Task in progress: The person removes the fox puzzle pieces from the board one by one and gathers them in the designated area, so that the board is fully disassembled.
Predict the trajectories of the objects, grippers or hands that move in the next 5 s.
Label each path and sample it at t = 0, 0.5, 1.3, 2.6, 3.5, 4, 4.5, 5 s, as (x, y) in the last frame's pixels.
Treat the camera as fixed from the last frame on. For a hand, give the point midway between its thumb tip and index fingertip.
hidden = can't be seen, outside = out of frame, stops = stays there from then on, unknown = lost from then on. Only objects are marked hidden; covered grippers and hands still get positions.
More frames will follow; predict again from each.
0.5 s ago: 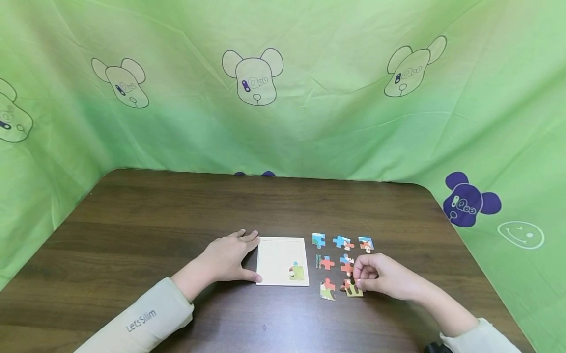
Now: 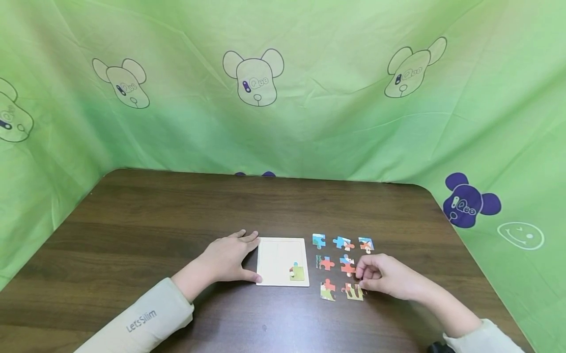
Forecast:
green corner puzzle piece with blue tab: (296, 273) (296, 273) (296, 273) (296, 271) (298, 273) (302, 273) (315, 271) (333, 271)
right hand: (372, 283) (363, 276) (326, 268) (309, 270) (311, 270) (316, 270) (327, 268) (344, 268)

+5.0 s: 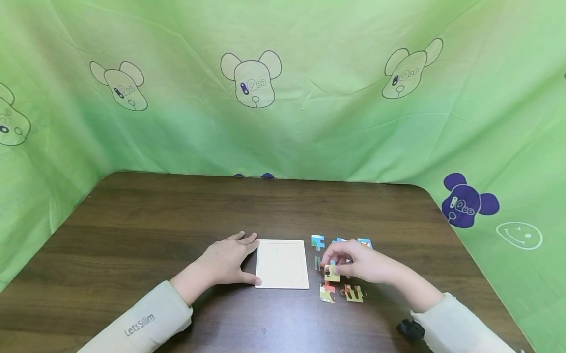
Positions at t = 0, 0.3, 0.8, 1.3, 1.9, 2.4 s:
green corner puzzle piece with blue tab: (333, 273) (345, 275) (364, 278) (374, 283) (381, 289) (382, 290)
right hand: (343, 270) (355, 270) (374, 273) (385, 278) (392, 284) (392, 285)

